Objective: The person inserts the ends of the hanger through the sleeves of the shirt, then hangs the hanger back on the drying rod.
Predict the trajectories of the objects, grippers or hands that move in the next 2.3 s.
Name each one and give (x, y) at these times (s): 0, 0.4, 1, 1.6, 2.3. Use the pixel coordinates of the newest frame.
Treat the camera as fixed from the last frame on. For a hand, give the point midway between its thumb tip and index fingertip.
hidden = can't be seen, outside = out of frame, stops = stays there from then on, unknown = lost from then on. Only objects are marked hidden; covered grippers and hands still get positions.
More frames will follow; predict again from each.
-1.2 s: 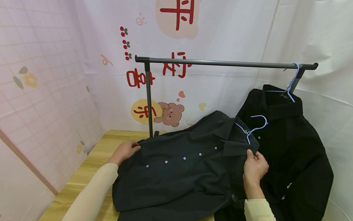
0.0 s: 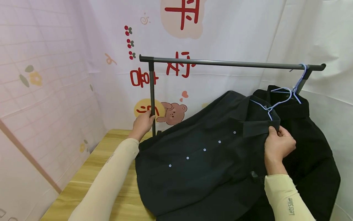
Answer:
black button-up shirt on a blue hanger: (205, 158) (201, 159) (196, 152) (184, 141) (180, 149)
right hand: (273, 125) (254, 117) (228, 103) (201, 83) (183, 98)

